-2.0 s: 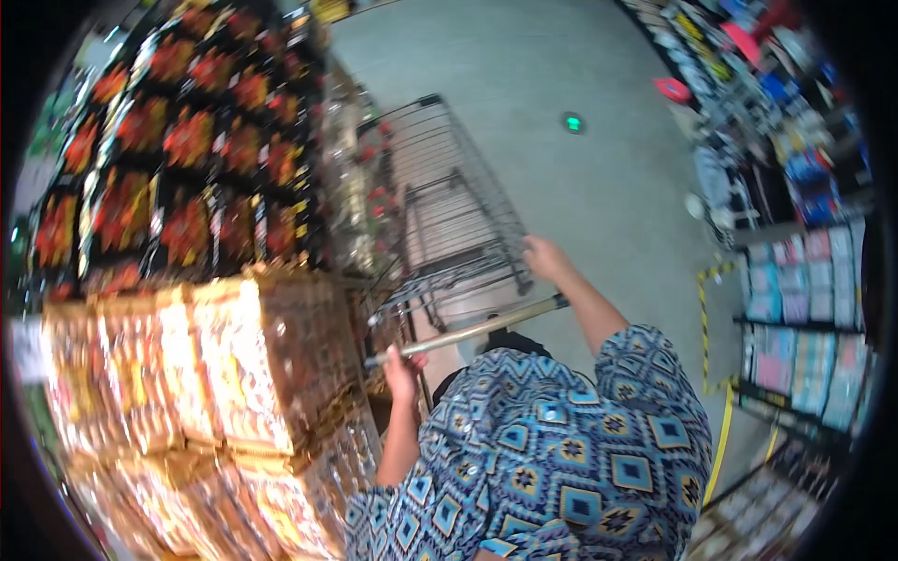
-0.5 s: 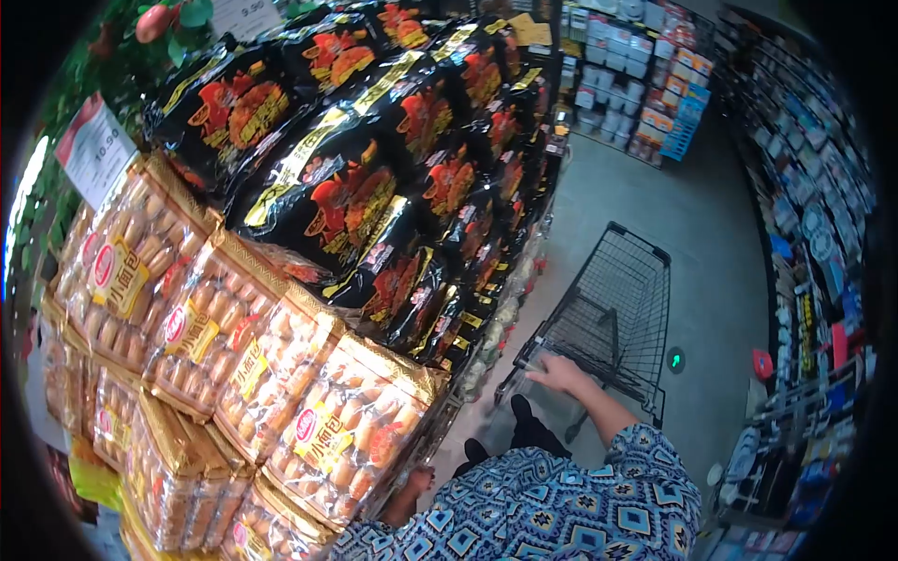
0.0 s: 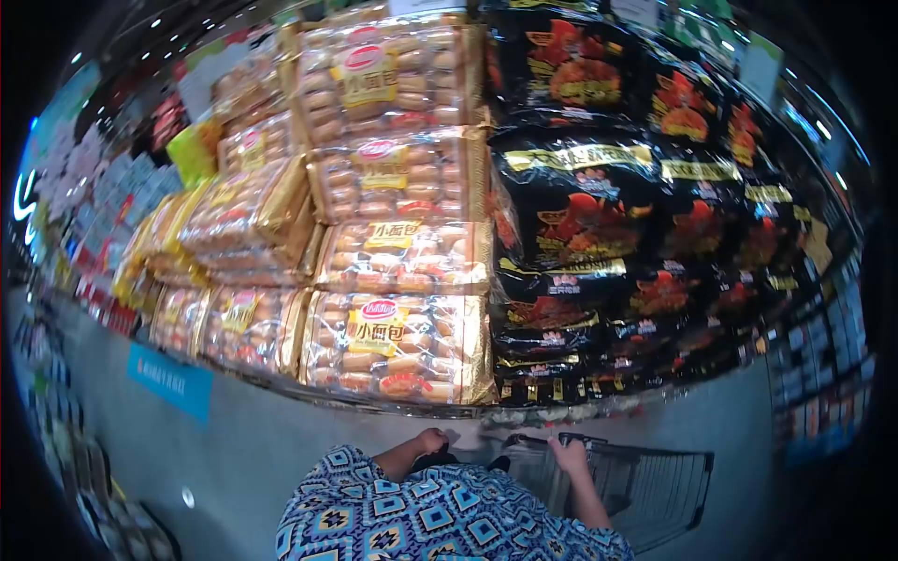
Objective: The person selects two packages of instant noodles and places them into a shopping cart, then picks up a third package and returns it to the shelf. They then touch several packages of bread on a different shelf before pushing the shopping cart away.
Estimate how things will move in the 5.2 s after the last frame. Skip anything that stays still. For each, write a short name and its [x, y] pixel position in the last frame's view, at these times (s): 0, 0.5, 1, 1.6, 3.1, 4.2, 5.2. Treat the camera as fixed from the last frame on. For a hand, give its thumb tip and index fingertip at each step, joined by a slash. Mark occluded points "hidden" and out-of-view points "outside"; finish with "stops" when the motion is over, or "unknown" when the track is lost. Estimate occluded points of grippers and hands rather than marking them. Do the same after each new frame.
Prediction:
wire shopping cart: [631, 488] [592, 467] [666, 508] stops
left hand: [450, 439]/[447, 442] [427, 438]/[422, 448] [410, 450]/[406, 458] [388, 456]/[389, 466] [396, 461]/[398, 459] [400, 449]/[396, 456] [409, 443]/[404, 445]
right hand: [551, 439]/[564, 449] [566, 439]/[579, 438] [568, 234]/[595, 175] [543, 139]/[549, 117] [668, 154]/[669, 148] [565, 168]/[580, 148] [714, 193]/[726, 186]

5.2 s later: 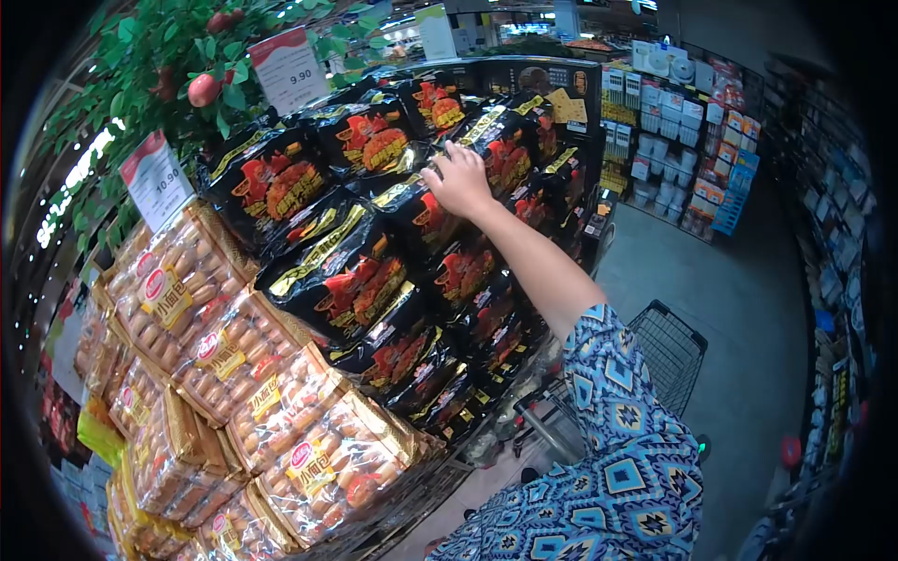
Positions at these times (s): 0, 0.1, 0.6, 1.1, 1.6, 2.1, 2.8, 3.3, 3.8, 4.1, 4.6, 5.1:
black instant noodle multipack: [344, 280] [344, 280] [344, 280] [344, 280] [344, 280] [344, 280] [284, 329] [395, 469] [343, 470] [383, 475] [468, 433] [635, 344]
left hand: [434, 527]/[433, 531] [436, 526]/[436, 530] [447, 533]/[449, 538] [449, 540]/[454, 544] [442, 525]/[445, 527] [440, 519]/[439, 519] [441, 510]/[445, 496] [346, 482]/[372, 454] [321, 502]/[337, 466] [330, 497]/[351, 461] [448, 472]/[448, 449] [463, 485]/[467, 487]
right hand: [427, 174]/[436, 158] [425, 174]/[436, 158] [424, 173]/[434, 158] [307, 262]/[305, 240] [322, 223]/[319, 219] [326, 219]/[324, 217] [264, 233]/[242, 231] [323, 473]/[299, 464] [334, 445]/[357, 448] [384, 491]/[419, 470] [494, 415]/[488, 431] [647, 328]/[643, 347]

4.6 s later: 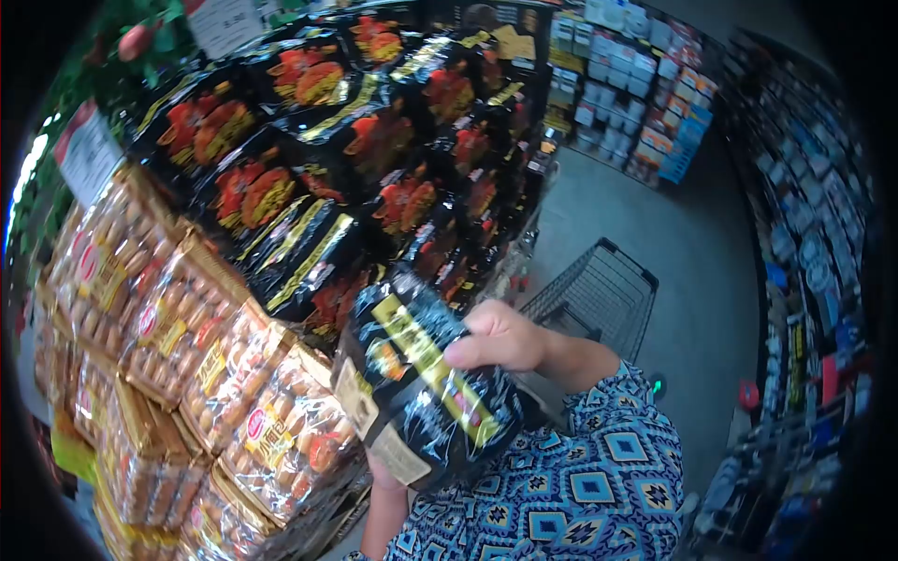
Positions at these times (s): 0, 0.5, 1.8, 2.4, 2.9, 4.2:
wire shopping cart: [592, 309] [592, 309] [592, 309] [569, 278] [566, 309] [527, 335]
black instant noodle multipack: [424, 379] [591, 277] [549, 323] [530, 328] stops
left hand: [408, 424]/[404, 399] [423, 433]/[428, 435] [417, 465]/[417, 468] [412, 460]/[414, 461] [416, 466]/[417, 467] [412, 482]/[414, 485]
right hand: [453, 356]/[448, 375] [603, 261]/[599, 281] [549, 327]/[549, 333] [497, 351]/[504, 335] [497, 376]/[490, 366] [424, 218]/[422, 208]

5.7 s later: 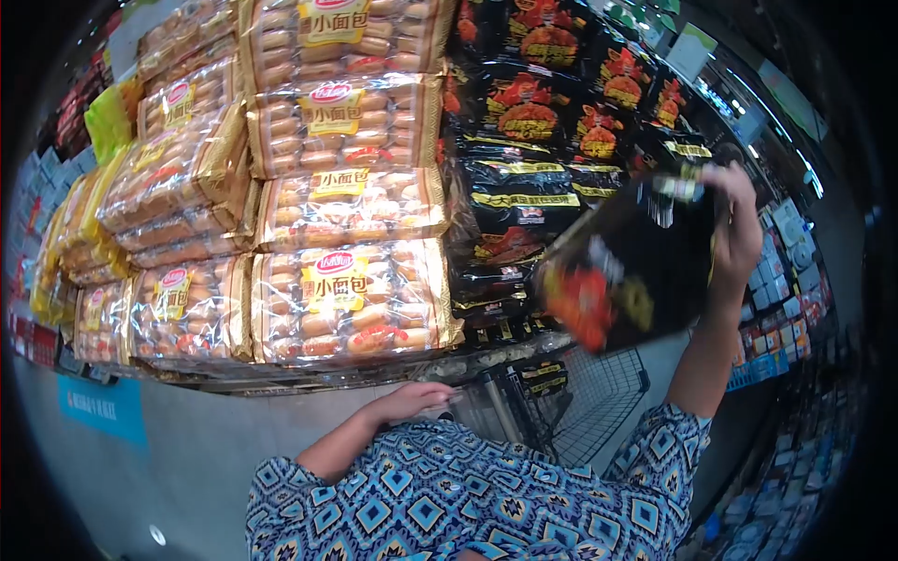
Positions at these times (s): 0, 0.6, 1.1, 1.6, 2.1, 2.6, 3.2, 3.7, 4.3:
black instant noodle multipack: [624, 264] [516, 352] [503, 335] [492, 352] [551, 363] [649, 382] [582, 402] [553, 383] [559, 379]
left hand: [444, 395]/[454, 395] [443, 361]/[471, 351] [426, 356]/[457, 344] [459, 364]/[485, 361] [487, 376]/[499, 376] [431, 391]/[431, 394] [374, 409]/[369, 413] [397, 402]/[391, 406] [386, 407]/[383, 409]
right hand: [717, 193]/[710, 176] [589, 337]/[591, 313] [578, 317]/[572, 295] [602, 374]/[581, 364] [660, 382]/[642, 385] [664, 377]/[655, 390] [589, 400]/[586, 408] [547, 385]/[549, 387] [539, 374]/[538, 374]

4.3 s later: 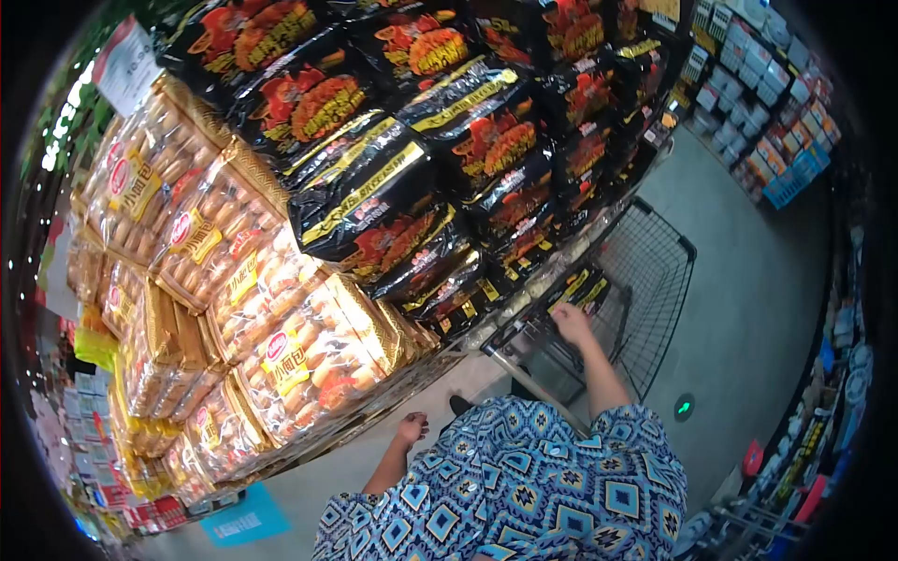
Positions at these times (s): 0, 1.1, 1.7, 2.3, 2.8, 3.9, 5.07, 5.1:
left hand: [424, 414]/[425, 415] [411, 430]/[419, 438] [417, 439]/[422, 445] [422, 441]/[426, 447] [419, 436]/[424, 439] stops
right hand: [552, 314]/[553, 314] [341, 179]/[321, 160] [335, 183]/[335, 177] outside/[274, 551] unknown

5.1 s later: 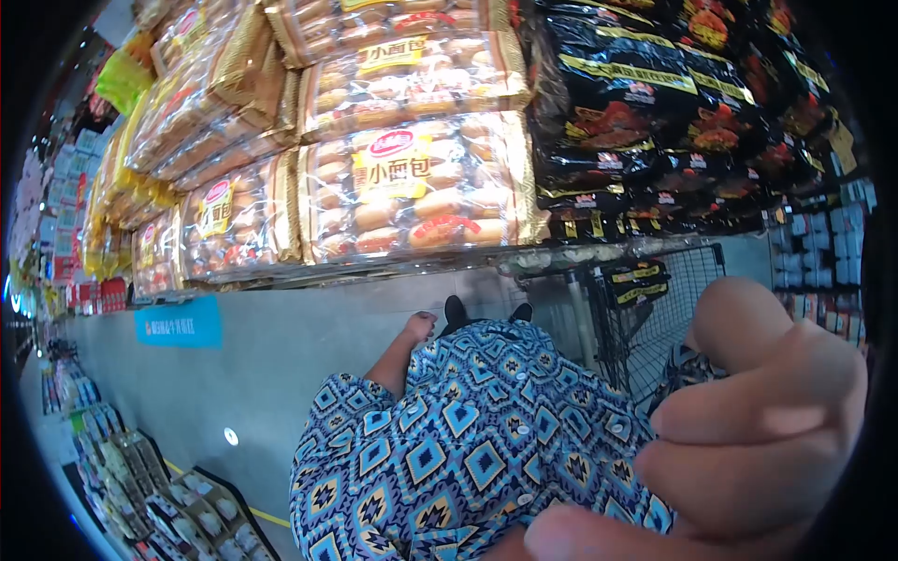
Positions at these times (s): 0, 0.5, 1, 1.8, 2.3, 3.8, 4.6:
black instant noodle multipack: [620, 101] [620, 101] [620, 101] [620, 101] [620, 101] [652, 285] [636, 294]
left hand: [437, 317]/[438, 320] [436, 317]/[436, 318] [435, 317]/[434, 318] [435, 316]/[434, 319] [435, 312]/[434, 315] [573, 282]/[598, 299] [607, 252]/[632, 273]
right hand: [556, 536]/[483, 537] [626, 524]/[564, 540] [774, 486]/[776, 495] [649, 463]/[624, 457] [619, 248]/[596, 225] [757, 257]/[757, 254] [710, 333]/[695, 344]

